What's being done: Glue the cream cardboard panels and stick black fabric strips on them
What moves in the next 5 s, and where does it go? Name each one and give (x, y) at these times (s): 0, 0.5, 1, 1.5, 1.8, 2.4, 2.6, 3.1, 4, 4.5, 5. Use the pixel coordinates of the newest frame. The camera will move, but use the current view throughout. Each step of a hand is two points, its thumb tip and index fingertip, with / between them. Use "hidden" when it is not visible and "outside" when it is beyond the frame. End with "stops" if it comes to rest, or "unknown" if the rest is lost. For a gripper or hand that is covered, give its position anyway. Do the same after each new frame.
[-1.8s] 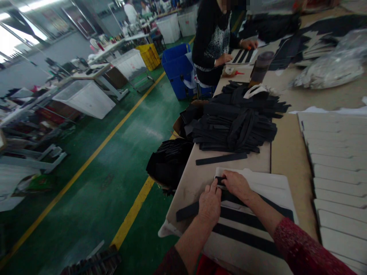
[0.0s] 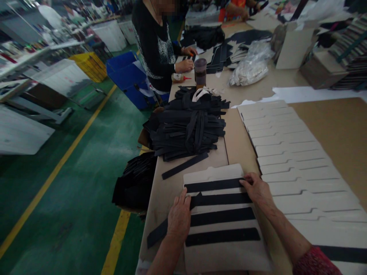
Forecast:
black fabric strip: (165, 228) (168, 221) (171, 221) (156, 237) (186, 253) (199, 244) (205, 246) (209, 244) (211, 244) (212, 245) (211, 228)
black fabric strip: (163, 230) (166, 224) (168, 223) (154, 241) (185, 258) (198, 248) (205, 250) (209, 248) (212, 248) (212, 248) (200, 230)
left hand: (185, 208)/(190, 197) (190, 207)/(196, 189) (193, 205)/(197, 189) (185, 205)/(186, 195) (199, 210)/(208, 220) (198, 205)/(206, 215) (202, 204)/(207, 213) (208, 205)/(209, 204) (213, 209)/(212, 206) (213, 211)/(213, 210) (204, 212)/(211, 212)
right hand: (242, 180)/(243, 179) (239, 189)/(228, 183) (234, 190)/(219, 183) (252, 192)/(241, 183) (204, 202)/(206, 201) (203, 198)/(204, 202) (205, 201)/(205, 205) (203, 205)/(204, 201) (205, 206)/(204, 198) (207, 213)/(211, 216) (209, 197)/(216, 201)

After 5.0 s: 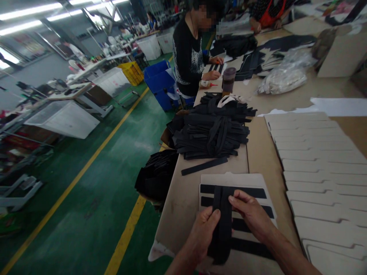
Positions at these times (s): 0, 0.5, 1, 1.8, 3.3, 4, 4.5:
black fabric strip: (227, 225) (261, 206) (235, 187) (237, 188) (232, 178) stops
black fabric strip: (216, 225) (186, 213) (188, 204) (187, 203) (186, 201) (186, 201) (191, 199)
left hand: (222, 209)/(227, 213) (199, 209)/(207, 200) (206, 200)/(208, 186) (205, 202)/(208, 187) (200, 198)/(207, 186) (202, 197)/(207, 184) (213, 194)/(216, 180)
right hand: (228, 197)/(234, 203) (231, 180)/(232, 183) (208, 177)/(208, 180) (209, 178)/(209, 180) (256, 177)/(259, 175) (256, 183)/(247, 179) (245, 185)/(229, 178)

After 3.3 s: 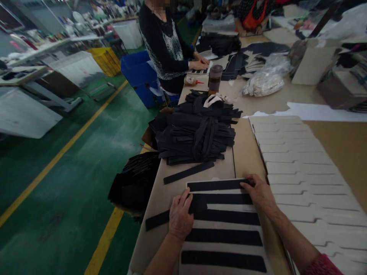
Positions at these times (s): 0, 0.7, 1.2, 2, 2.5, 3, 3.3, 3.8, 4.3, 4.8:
cream panel with black back: (224, 258) (224, 258) (224, 258) (224, 258) (224, 258) (224, 258) (224, 258) (222, 262) (224, 263) outside
black fabric strip: (169, 216) (169, 216) (175, 212) (168, 211) (167, 226) (169, 234) (150, 263) (177, 251) (179, 250) outside
left hand: (185, 210)/(193, 195) (187, 209)/(192, 193) (200, 204)/(202, 188) (189, 202)/(194, 186) (188, 217)/(195, 201) (190, 217)/(196, 202) (176, 238)/(182, 227) (176, 261)/(178, 250) (178, 261)/(179, 247) outside/(186, 254)
right hand: (242, 182)/(245, 179) (243, 189)/(234, 185) (232, 192)/(216, 184) (252, 195)/(241, 186) (242, 210)/(227, 196) (241, 211)/(231, 200) (284, 247)/(270, 230) (270, 269)/(263, 247) outside/(275, 269) outside

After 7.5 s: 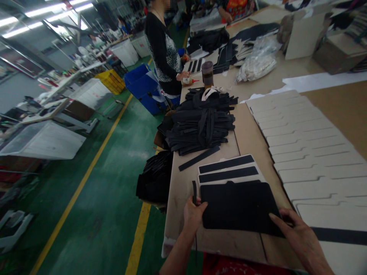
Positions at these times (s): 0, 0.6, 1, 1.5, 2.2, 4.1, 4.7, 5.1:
cream panel with black back: (240, 208) (237, 230) (237, 229) (237, 229) (237, 229) (237, 229) (237, 229) hidden
cream panel with black back: (231, 181) (231, 181) (230, 186) (230, 183) (198, 215) (218, 230) (224, 244) (225, 233)
black fabric strip: (228, 177) (228, 177) (228, 177) (228, 177) hidden (211, 195) (220, 219) (219, 212)
black fabric strip: (194, 195) (192, 214) (199, 200) (199, 198) (187, 257) (171, 267) (188, 234) (186, 223)
left hand: (205, 203)/(200, 201) (199, 224)/(196, 222) (200, 203)/(200, 196) (200, 198)/(202, 194) (181, 205)/(181, 204) (195, 226)/(196, 219) (199, 238)/(200, 231) (195, 232)/(192, 230)
right hand: (270, 214)/(276, 215) (270, 233)/(270, 227) (263, 194)/(268, 190) (258, 187)/(256, 188) (191, 249)/(186, 238) (258, 203)/(259, 192) unknown

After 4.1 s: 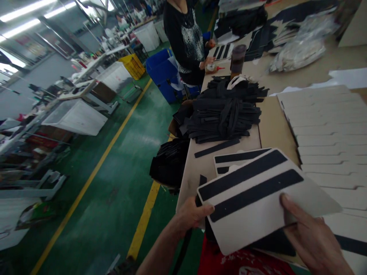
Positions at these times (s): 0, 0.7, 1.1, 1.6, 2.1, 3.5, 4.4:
cream panel with black back: (261, 200) (244, 225) (242, 217) (257, 201) (257, 201) (257, 201) (247, 192)
cream panel with black back: (232, 163) (232, 163) (232, 163) (251, 166) (254, 154) (236, 218) (240, 219)
black fabric strip: (242, 175) (240, 202) (238, 197) (262, 186) (262, 186) hidden hidden
black fabric strip: (241, 156) (241, 156) (241, 156) (244, 154) (242, 148) hidden hidden
black fabric strip: (188, 233) (198, 213) (197, 204) (210, 171) (235, 173) (191, 215) (197, 221)
left hand: (214, 204)/(212, 200) (209, 219)/(210, 213) (205, 213)/(202, 211) (214, 177)/(212, 175) (248, 188)/(230, 164) (202, 229)/(200, 223) (206, 231)/(201, 227)

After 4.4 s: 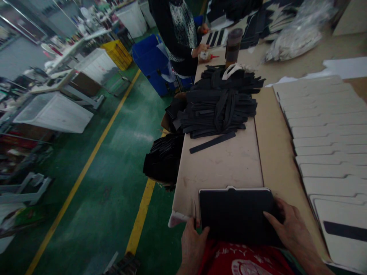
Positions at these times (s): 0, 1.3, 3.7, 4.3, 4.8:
cream panel with black back: (247, 189) (225, 170) hidden hidden hidden
cream panel with black back: (239, 216) (219, 176) outside outside outside
black fabric strip: (195, 218) (180, 202) outside outside outside
left hand: (204, 228)/(199, 223) (191, 184)/(185, 184) outside outside outside
right hand: (268, 210)/(276, 200) (245, 176)/(242, 170) outside outside outside

